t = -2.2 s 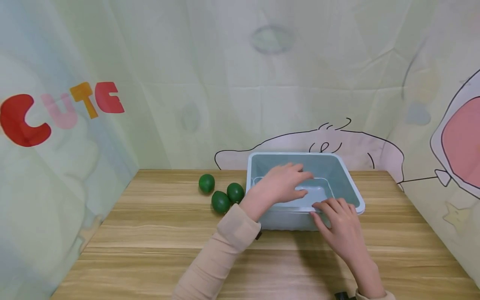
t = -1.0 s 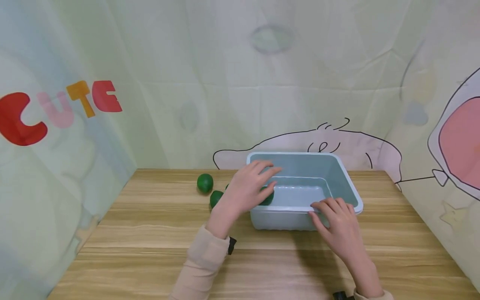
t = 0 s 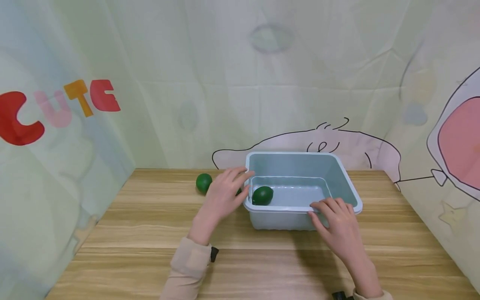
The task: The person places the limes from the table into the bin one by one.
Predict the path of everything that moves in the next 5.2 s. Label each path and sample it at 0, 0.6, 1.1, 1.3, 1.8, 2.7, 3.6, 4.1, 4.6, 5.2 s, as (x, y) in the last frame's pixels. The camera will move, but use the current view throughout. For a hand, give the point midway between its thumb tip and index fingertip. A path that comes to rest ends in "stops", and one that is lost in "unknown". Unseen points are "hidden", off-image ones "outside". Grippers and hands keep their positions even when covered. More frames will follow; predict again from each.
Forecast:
left hand: (243, 179) (236, 181) (230, 182) (228, 183) (226, 186) (221, 193) (216, 203) stops

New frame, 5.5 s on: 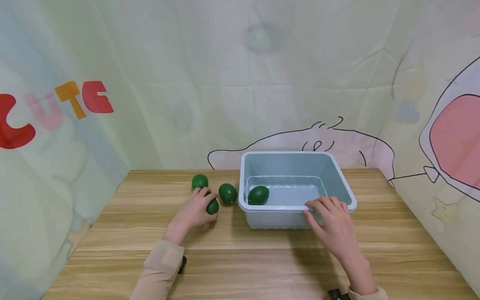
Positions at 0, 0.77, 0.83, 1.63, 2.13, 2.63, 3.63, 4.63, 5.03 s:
dark green lime: (211, 205) (213, 201) (214, 200) (217, 193) (222, 187) (228, 179) (244, 174) (261, 175) (268, 180)
left hand: (210, 204) (212, 199) (212, 199) (217, 192) (222, 184) (228, 179) (242, 174) (260, 175) (266, 180)

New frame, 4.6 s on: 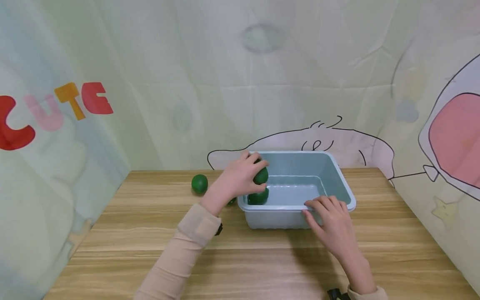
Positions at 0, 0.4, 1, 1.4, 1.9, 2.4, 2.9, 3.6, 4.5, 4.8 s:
dark green lime: (259, 174) (266, 180) (275, 186) (280, 190) (280, 190) (276, 191) (293, 200) stops
left hand: (259, 175) (265, 180) (273, 187) (278, 190) (278, 190) (277, 183) (271, 181) (263, 183) (243, 189) (238, 191)

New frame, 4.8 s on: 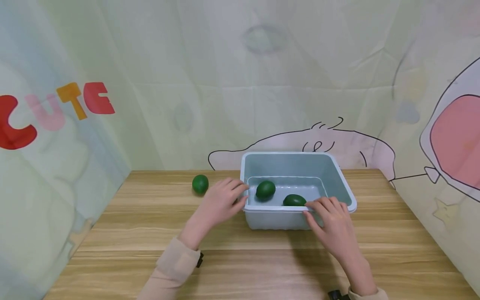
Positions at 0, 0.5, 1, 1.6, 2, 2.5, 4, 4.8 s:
dark green lime: (228, 192) (228, 192) (228, 192) (228, 192) (228, 192) (229, 194) (228, 201) (222, 207)
left hand: (239, 191) (228, 191) (225, 188) (227, 185) (228, 186) (228, 192) (226, 201) (223, 206)

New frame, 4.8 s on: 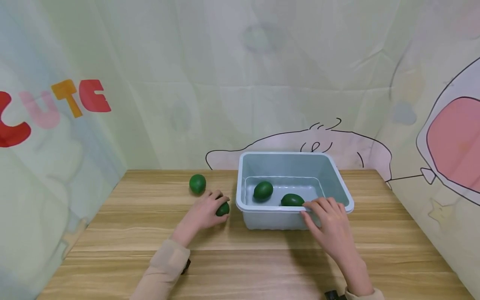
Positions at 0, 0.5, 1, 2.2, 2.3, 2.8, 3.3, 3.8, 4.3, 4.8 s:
dark green lime: (221, 208) (221, 207) (219, 203) (222, 195) (224, 194) (236, 188) (247, 182) (254, 179) (262, 180) (269, 186)
left hand: (221, 206) (220, 205) (219, 202) (224, 193) (226, 192) (236, 186) (245, 181) (254, 179) (261, 179) (267, 185)

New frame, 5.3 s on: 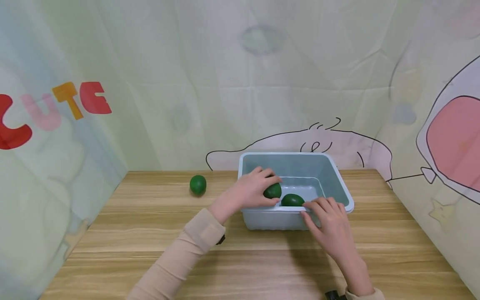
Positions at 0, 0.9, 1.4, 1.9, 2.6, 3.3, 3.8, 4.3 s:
dark green lime: (271, 190) (264, 202) stops
left hand: (271, 190) (268, 185) (264, 183) (261, 188) (252, 191) (241, 191) (231, 190) (224, 189)

